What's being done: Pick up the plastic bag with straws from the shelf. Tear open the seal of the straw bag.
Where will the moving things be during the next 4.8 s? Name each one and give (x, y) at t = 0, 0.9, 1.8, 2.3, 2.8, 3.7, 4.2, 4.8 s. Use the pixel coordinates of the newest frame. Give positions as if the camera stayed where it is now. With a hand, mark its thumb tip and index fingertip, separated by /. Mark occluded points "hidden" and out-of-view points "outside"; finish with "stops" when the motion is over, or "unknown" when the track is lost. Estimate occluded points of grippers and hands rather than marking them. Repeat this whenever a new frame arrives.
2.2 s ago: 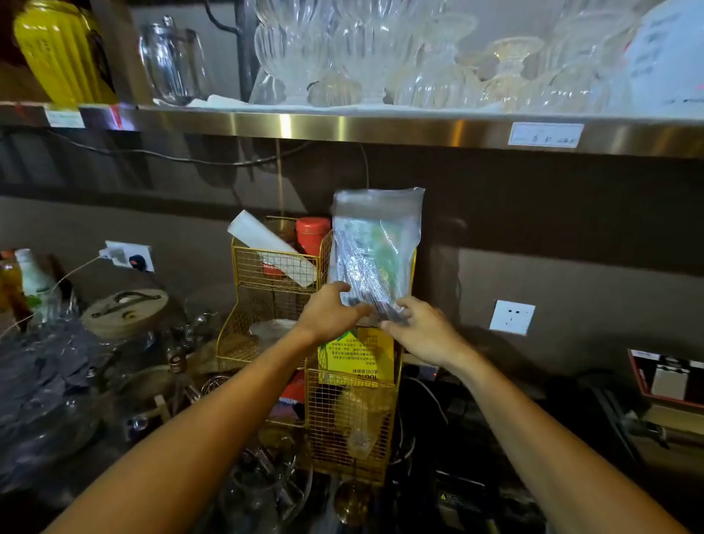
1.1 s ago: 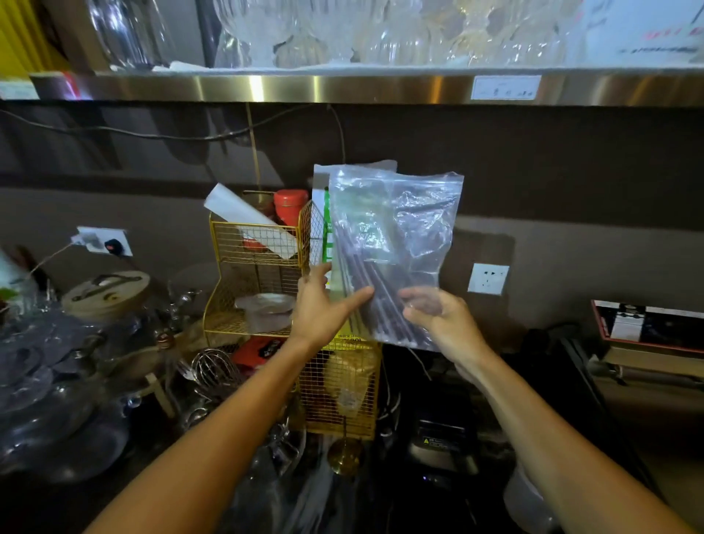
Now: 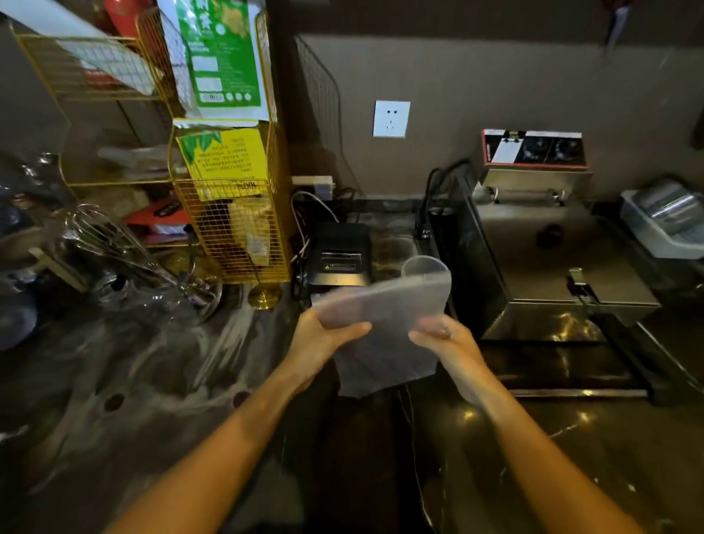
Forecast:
clear plastic zip bag: (384, 334) (379, 339) (368, 320) (364, 324) (361, 324) (376, 334) (376, 338) (374, 347)
left hand: (368, 329)/(357, 298) (366, 314)/(377, 316) (387, 331)/(388, 328) (385, 333)/(389, 330) (378, 329)/(382, 330) (358, 330)/(355, 332) (368, 318)/(374, 315) (370, 319)/(370, 323)
right hand: (408, 335)/(411, 323) (390, 316)/(380, 323) (379, 341)/(384, 336) (391, 340)/(383, 344) (386, 337)/(379, 348) (395, 329)/(399, 337) (391, 319)/(400, 333) (388, 303)/(402, 325)

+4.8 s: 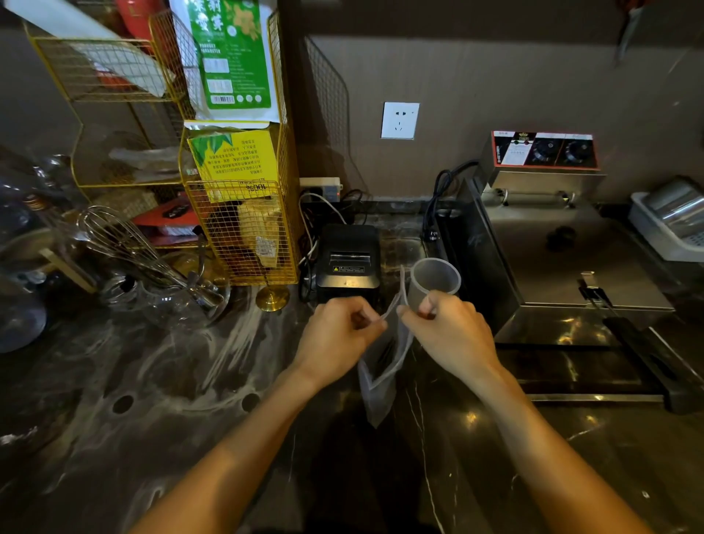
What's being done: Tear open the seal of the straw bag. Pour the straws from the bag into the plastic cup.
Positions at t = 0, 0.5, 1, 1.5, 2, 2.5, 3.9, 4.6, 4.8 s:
clear plastic zip bag: (386, 350) (390, 345) (414, 351) (401, 359) (401, 388) (417, 404) (506, 327) (491, 286) (481, 281)
bunch of wrapped brown straws: hidden hidden hidden (391, 368) (387, 397) (411, 417) (546, 346) (526, 282) (512, 281)
translucent plastic cup: (433, 284) (433, 284) (433, 284) (433, 288) (420, 321) (422, 355) stops
left hand: (382, 323)/(383, 327) (349, 303)/(346, 305) (387, 315)/(400, 315) (382, 334)/(398, 333) (388, 349)/(404, 349) (409, 347)/(424, 350) (413, 278)/(426, 293) (403, 309)/(411, 311) (397, 314)/(403, 322)
right hand: (401, 306)/(414, 329) (447, 316)/(450, 341) (458, 307)/(457, 342) (432, 311)/(432, 289) (420, 344)/(415, 340) (482, 362)/(473, 352) (588, 331)/(598, 330) (544, 231)/(563, 242) (518, 224)/(540, 237)

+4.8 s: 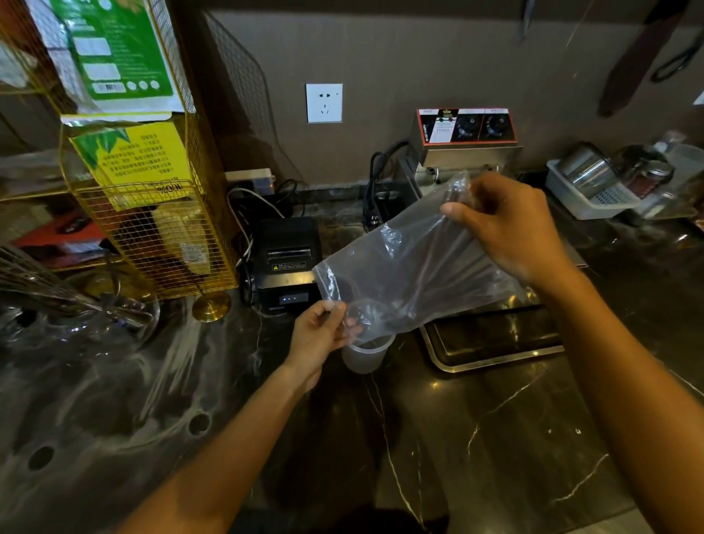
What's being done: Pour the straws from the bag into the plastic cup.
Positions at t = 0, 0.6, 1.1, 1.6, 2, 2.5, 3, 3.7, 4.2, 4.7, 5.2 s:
clear plastic zip bag: (418, 264) (399, 263) (393, 245) (379, 246) (406, 231) (418, 246) (431, 223) (478, 198) (508, 238) (465, 381) (504, 415)
bunch of wrapped brown straws: (445, 262) (412, 274) (395, 281) (366, 303) (372, 318) stops
left hand: (341, 308)/(350, 314) (333, 311)/(343, 316) (334, 310)/(344, 314) (328, 314)/(338, 321) (341, 307)/(351, 314) (340, 306)/(349, 310) (352, 304)/(361, 307) (347, 266)/(356, 264) (369, 283)/(380, 276) (391, 369)/(392, 356) (448, 391)/(447, 372)
right hand: (445, 205)/(467, 215) (437, 240)/(447, 226) (463, 216)/(459, 221) (436, 217)/(439, 222) (475, 203)/(471, 210) (488, 232)/(505, 238) (514, 203)/(512, 203) (589, 206)/(579, 200) (620, 262)/(613, 260) (539, 388)/(531, 396) (574, 424)/(568, 431)

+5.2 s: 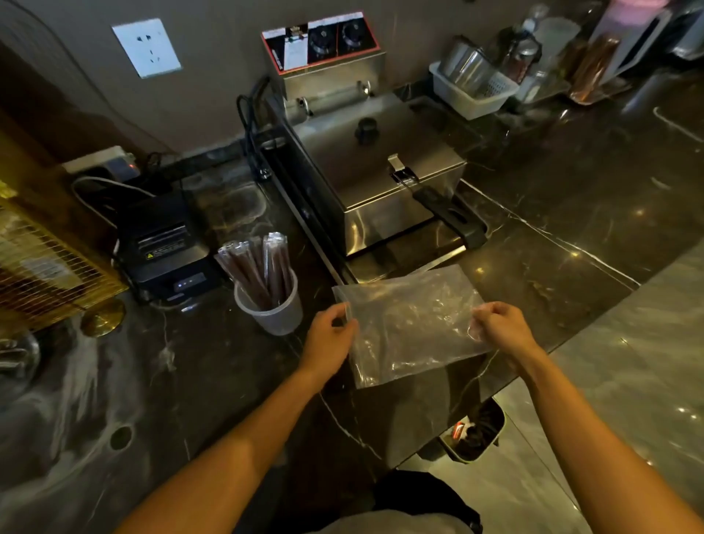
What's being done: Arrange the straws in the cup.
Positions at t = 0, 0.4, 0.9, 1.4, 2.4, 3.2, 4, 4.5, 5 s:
bunch of wrapped brown straws: (260, 272) (260, 272) (260, 272) (257, 272) (239, 291) (238, 295) (235, 292) (235, 296) (225, 300)
single wrapped brown straw: hidden hidden hidden hidden hidden hidden hidden (239, 283) (239, 256)
left hand: (356, 321)/(354, 304) (376, 337)/(367, 321) (288, 285)/(292, 294) (235, 286)/(216, 270) (230, 286)/(230, 290) (217, 296)/(220, 293) (221, 296)/(226, 292) (226, 305)/(222, 286) (210, 293)/(204, 268)
right hand: (475, 312)/(470, 319) (477, 306)/(487, 307) (380, 280)/(381, 287) (257, 271)/(261, 257) (243, 274)/(244, 277) (251, 278)/(252, 272) (233, 307)/(227, 305) (239, 273)/(240, 281) (258, 227)/(252, 233)

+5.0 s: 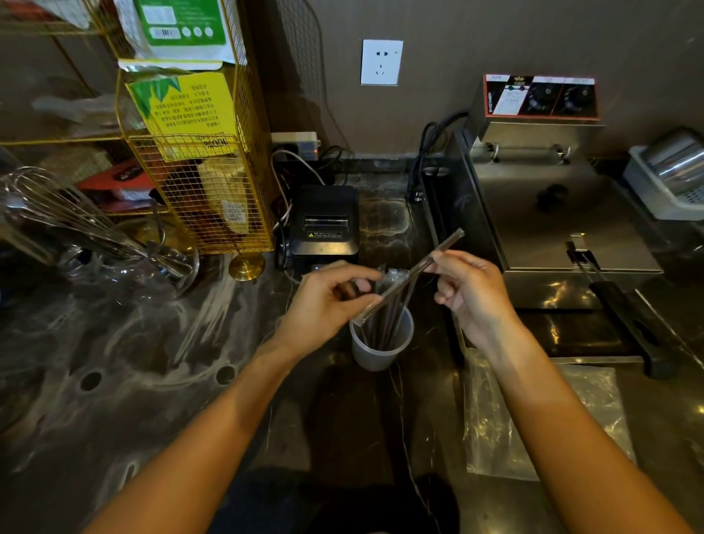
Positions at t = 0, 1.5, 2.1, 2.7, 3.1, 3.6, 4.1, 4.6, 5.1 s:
bunch of wrapped brown straws: (384, 312) (382, 307) (385, 306) (384, 307) (385, 308) (383, 307) (385, 307) (401, 273) (413, 242)
translucent plastic cup: (381, 341) (381, 341) (381, 341) (381, 341) (381, 341) (381, 341) (383, 333) (403, 296) (414, 267)
left hand: (372, 299)/(378, 275) (362, 309)/(356, 299) (375, 299)/(376, 302) (373, 310)/(377, 304) (372, 309)/(372, 298) (365, 299)/(364, 305) (363, 302)/(367, 301) (378, 279)/(375, 279) (391, 252)/(393, 251)
right hand: (436, 258)/(425, 260) (398, 295)/(413, 272) (389, 298)/(387, 299) (392, 310)/(390, 304) (394, 308)/(392, 298) (408, 309)/(402, 322) (407, 314)/(406, 324) (426, 285)/(428, 291) (440, 253)/(440, 262)

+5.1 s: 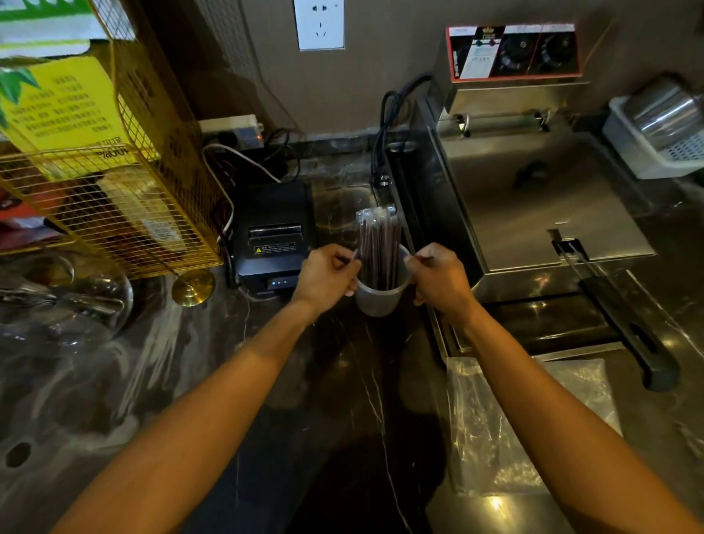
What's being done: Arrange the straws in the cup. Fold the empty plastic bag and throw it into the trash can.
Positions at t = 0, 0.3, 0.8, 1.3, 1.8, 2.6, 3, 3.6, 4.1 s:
clear plastic zip bag: (531, 426) (531, 426) (531, 426) (531, 426) (529, 430) (411, 395) (362, 409) (365, 413) (344, 411)
left hand: (355, 262)/(356, 260) (356, 265)/(356, 260) (365, 289)/(361, 303) (484, 413)/(465, 411) (481, 423)/(475, 432) (320, 343)/(334, 337) (280, 358)/(287, 393) (286, 361)/(310, 366) (284, 385)/(299, 426)
right hand: (411, 257)/(412, 266) (413, 258)/(414, 266) (435, 306)/(437, 307) (518, 457)/(511, 443) (495, 508)/(525, 443) (457, 379)/(428, 396) (411, 365)/(394, 387) (423, 345)/(405, 359) (406, 390)/(400, 425)

